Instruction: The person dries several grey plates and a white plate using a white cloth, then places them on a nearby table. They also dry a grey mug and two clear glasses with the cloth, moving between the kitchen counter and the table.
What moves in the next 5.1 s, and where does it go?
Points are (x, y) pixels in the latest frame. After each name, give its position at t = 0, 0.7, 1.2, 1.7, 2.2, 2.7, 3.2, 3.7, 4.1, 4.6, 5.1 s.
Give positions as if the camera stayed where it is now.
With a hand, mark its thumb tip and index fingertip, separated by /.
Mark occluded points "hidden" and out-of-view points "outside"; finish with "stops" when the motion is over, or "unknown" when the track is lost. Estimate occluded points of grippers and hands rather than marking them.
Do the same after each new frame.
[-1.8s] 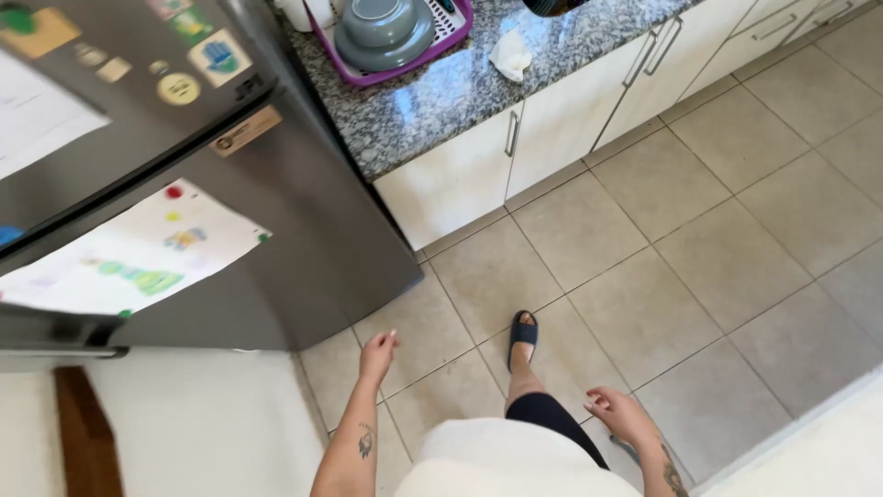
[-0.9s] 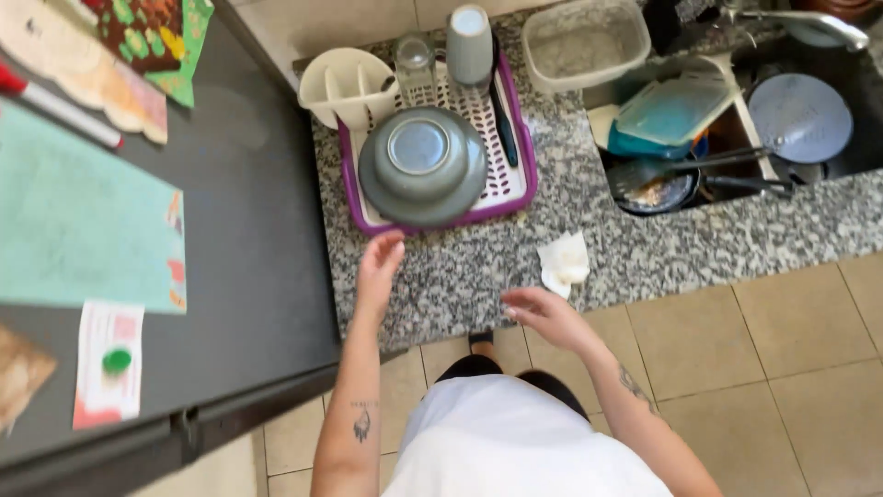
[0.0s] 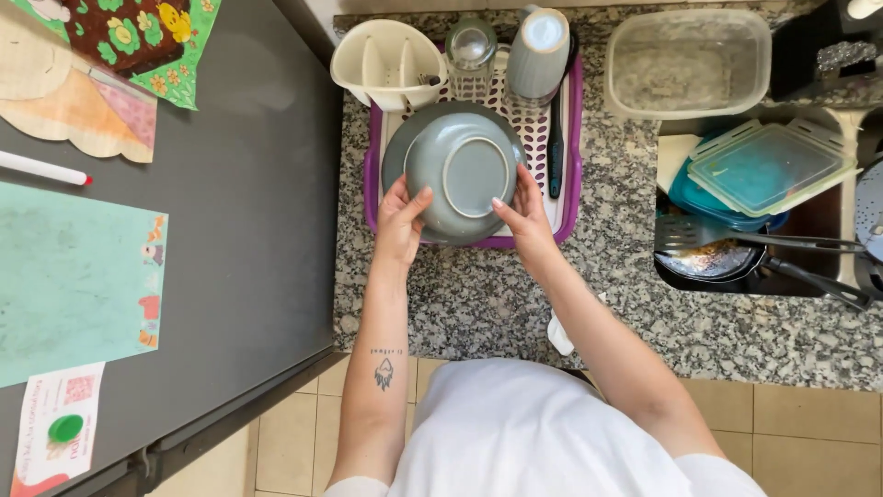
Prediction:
small grey bowl: (462, 177) (514, 207) (627, 292) (632, 297) (613, 294) (613, 314) (539, 235) (358, 278) (363, 270) (399, 214) (462, 198)
small white cloth: (560, 333) (560, 333) (560, 333) (560, 333) (560, 333) (560, 333) (560, 333) (529, 221) (443, 124) (488, 152) (523, 175)
left hand: (435, 188)/(422, 164) (442, 195)/(458, 194) (585, 238)/(609, 247) (584, 271)/(595, 214) (562, 258)/(568, 223) (647, 360)/(678, 308) (470, 212)/(488, 248) (274, 297)/(308, 327) (283, 282)/(292, 324) (324, 217)/(354, 209) (375, 189)/(404, 178)
right hand: (491, 203)/(521, 162) (590, 215)/(578, 214) (710, 331)/(696, 311) (622, 389)/(610, 384) (612, 376)/(607, 368) (613, 375)/(636, 360) (610, 288)/(620, 274) (540, 209)/(534, 203) (449, 150)/(437, 134) (502, 163)/(490, 144) (516, 208)/(491, 190)

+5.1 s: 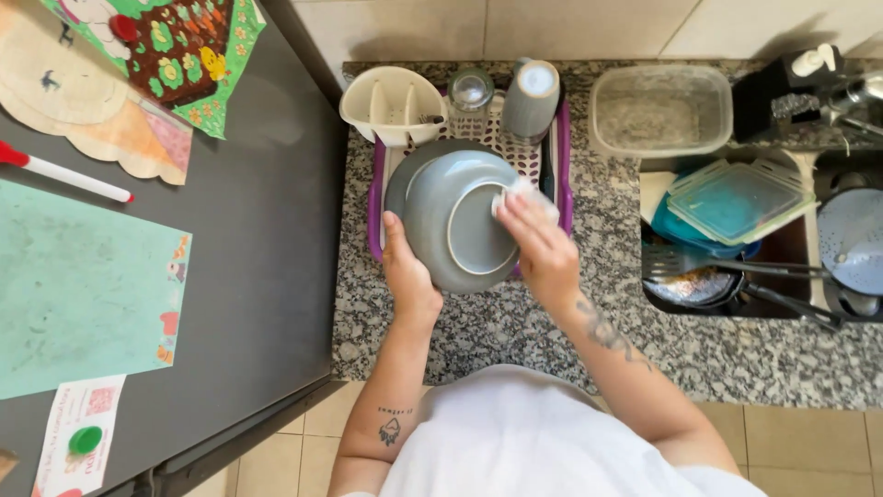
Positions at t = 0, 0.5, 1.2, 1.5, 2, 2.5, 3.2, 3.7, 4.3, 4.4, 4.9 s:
small grey bowl: (465, 221) (479, 220) (489, 225) (428, 195) (472, 210) (489, 221) (486, 219) (498, 258) (489, 207) (472, 199) (467, 203)
small white cloth: (524, 197) (503, 238) (558, 206) (484, 291) (490, 276) (539, 261) (503, 290) (512, 235) (552, 213) (530, 230) (538, 197)
left hand: (389, 210)/(413, 201) (417, 222)/(442, 207) (421, 263)/(458, 287) (344, 220)/(381, 207) (373, 222)/(406, 206) (395, 222)/(426, 204) (388, 209)/(420, 198) (449, 255)/(472, 288) (424, 245)/(470, 270) (412, 246)/(451, 258) (387, 221)/(413, 198)
right hand: (519, 227)/(496, 211) (511, 256)/(483, 244) (554, 206)/(543, 170) (493, 293)/(478, 267) (488, 284)/(460, 276) (541, 224)/(526, 217) (510, 278)/(497, 271) (502, 205)/(493, 198) (534, 231)/(529, 210) (509, 254)/(506, 236) (529, 210)/(513, 190)

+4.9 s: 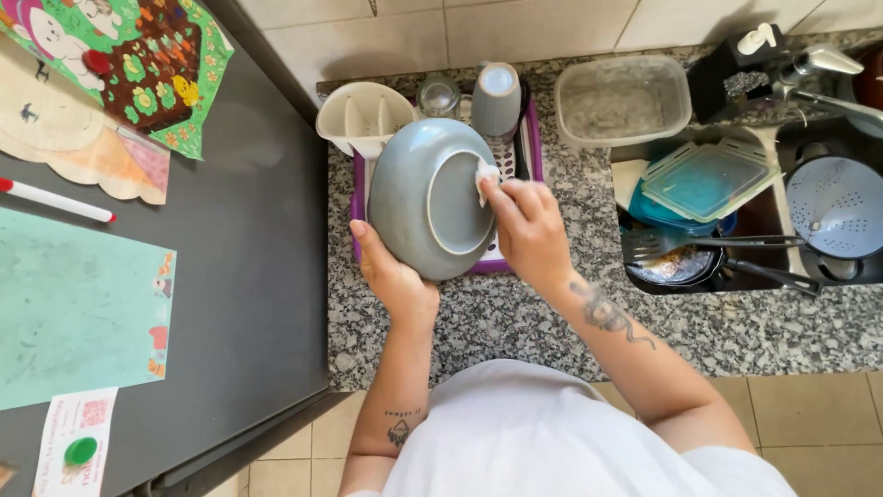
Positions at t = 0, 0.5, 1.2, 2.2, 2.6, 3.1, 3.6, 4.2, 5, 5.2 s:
small grey bowl: (433, 197) (451, 199) (421, 235) (412, 337) (404, 329) (392, 328) (394, 323) (396, 320) (401, 331) (401, 331)
large grey plate: (394, 212) (394, 212) (394, 212) (394, 212) (394, 212) (394, 212) (394, 212) (394, 212) (424, 201) (426, 193)
small white cloth: (486, 178) (467, 168) (547, 222) hidden hidden (393, 300) (396, 369) (399, 349) (495, 196) (492, 193)
left hand: (358, 220)/(383, 198) (391, 220)/(424, 208) (331, 230)/(363, 224) (439, 390)/(415, 392) (427, 379)/(408, 381) (347, 321)/(347, 303) (346, 318)/(351, 304) (347, 315)/(352, 302) (398, 211)/(369, 210) (399, 200)/(365, 205)
right hand: (496, 200)/(479, 183) (495, 184)/(476, 179) (559, 228)/(555, 229) (456, 318)/(467, 328) (436, 319)/(460, 320) (412, 296)/(403, 295) (415, 366)/(411, 370) (415, 343)/(408, 349) (502, 206)/(498, 194) (501, 207)/(495, 195)

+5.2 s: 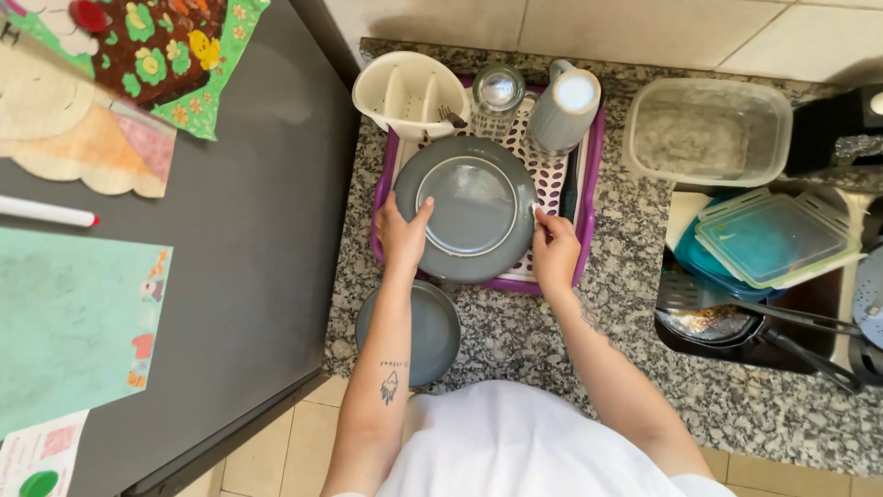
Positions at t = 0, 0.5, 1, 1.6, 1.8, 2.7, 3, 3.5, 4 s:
large grey plate: (465, 208) (487, 225) (511, 272) (510, 266) (513, 277) (522, 300) (521, 285) (485, 258) (506, 267)
small white cloth: (535, 210) (544, 208) (552, 212) (510, 321) (582, 245) (585, 218) (561, 212) (560, 294) (570, 251)
left hand: (433, 200)/(393, 194) (458, 225)/(446, 214) (496, 331)/(486, 302) (494, 343)/(482, 321) (485, 349)/(475, 323) (473, 371)/(467, 345) (471, 359)/(462, 324) (441, 326)/(427, 294) (461, 345)/(450, 306)
right hand: (542, 228)/(538, 213) (554, 225)/(545, 208) (560, 224)/(549, 225) (535, 323)/(515, 326) (601, 260)/(583, 260) (620, 218)/(594, 230) (608, 214)/(572, 225) (600, 307)/(569, 300) (612, 268)/(581, 260)

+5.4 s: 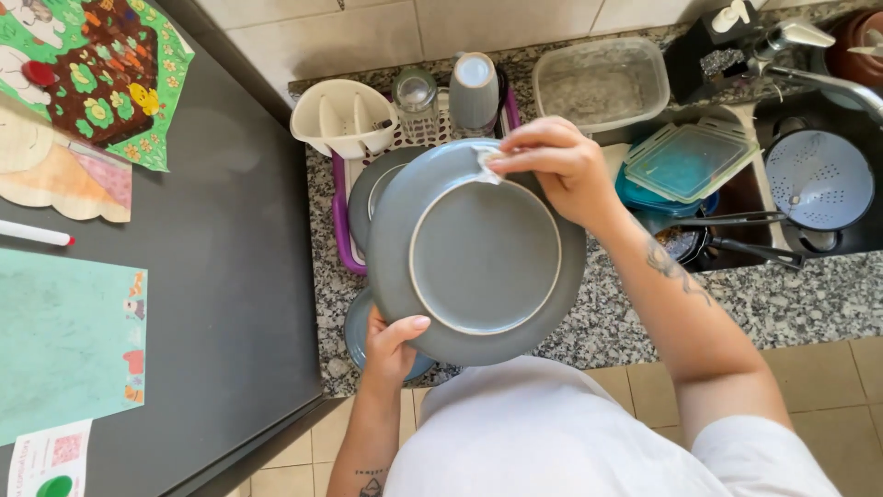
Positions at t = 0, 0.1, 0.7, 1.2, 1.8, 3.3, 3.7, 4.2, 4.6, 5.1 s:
small grey bowl: (378, 340) (378, 340) (378, 340) (378, 340) (395, 326) (398, 363) (392, 359) (389, 356) (400, 358) (400, 358)
large grey plate: (476, 253) (476, 258) (453, 223) (446, 237) (606, 283) (406, 346) stops
large grey plate: (375, 186) (375, 186) (375, 186) (375, 186) (375, 186) (375, 186) (375, 186) (349, 232) (328, 208) (562, 203)
small white cloth: (488, 164) (516, 180) (493, 293) (476, 302) hidden hidden hidden (449, 257) (481, 255) (586, 272)
left hand: (428, 315)/(417, 289) (424, 314)/(412, 287) (417, 279)/(401, 262) (422, 340)/(392, 265) (363, 349)/(366, 377) (375, 405)/(383, 422) (367, 397)/(377, 417) (355, 380)/(357, 414) (349, 247)/(390, 246) (442, 246)/(448, 237)
right hand: (520, 149)/(494, 171) (548, 169)/(520, 185) (523, 305)/(499, 295) (504, 318)/(486, 302) (695, 301)/(682, 302) (449, 322)/(470, 329) (449, 278)/(457, 277) (440, 236)/(454, 244) (472, 231)/(480, 242) (573, 261)/(570, 257)

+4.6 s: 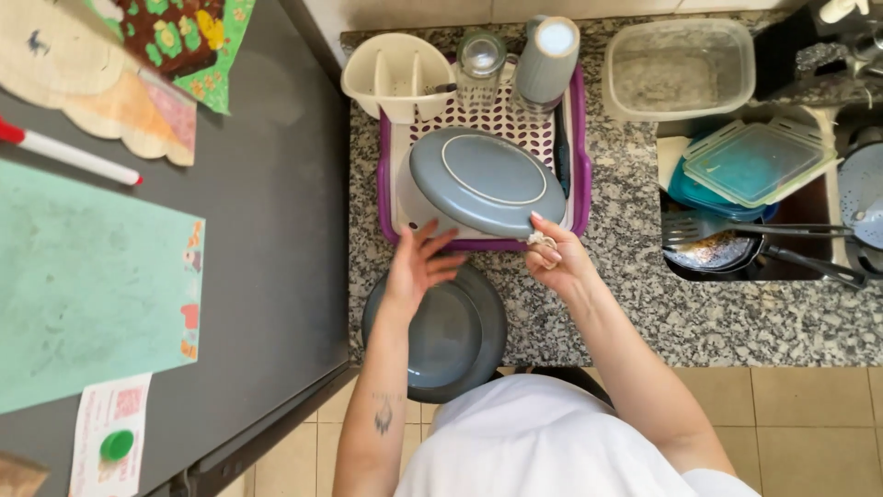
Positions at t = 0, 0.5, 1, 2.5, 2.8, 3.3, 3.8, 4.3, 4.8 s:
large grey plate: (487, 181) (543, 216) (605, 218) (630, 224) (650, 230) (652, 236) (625, 234) (639, 239) (630, 241)
small white cloth: (539, 242) (643, 270) (737, 188) (684, 258) (725, 168) (770, 148) (673, 234) (748, 145) (715, 137)
left hand: (404, 220)/(439, 222) (500, 227)/(504, 218) (649, 252)/(598, 226) (642, 297)/(638, 266) (667, 306)/(666, 269) (664, 308)/(664, 277) (606, 307)/(618, 291) (626, 326)/(636, 302) (616, 327)/(622, 299)
right hand: (532, 215)/(540, 227) (629, 256)/(627, 252) (724, 205)/(726, 187) (710, 268)/(695, 268) (743, 179)/(734, 186) (778, 159)/(781, 161) (709, 234)/(685, 239) (780, 148)/(765, 159) (760, 126)/(724, 124)

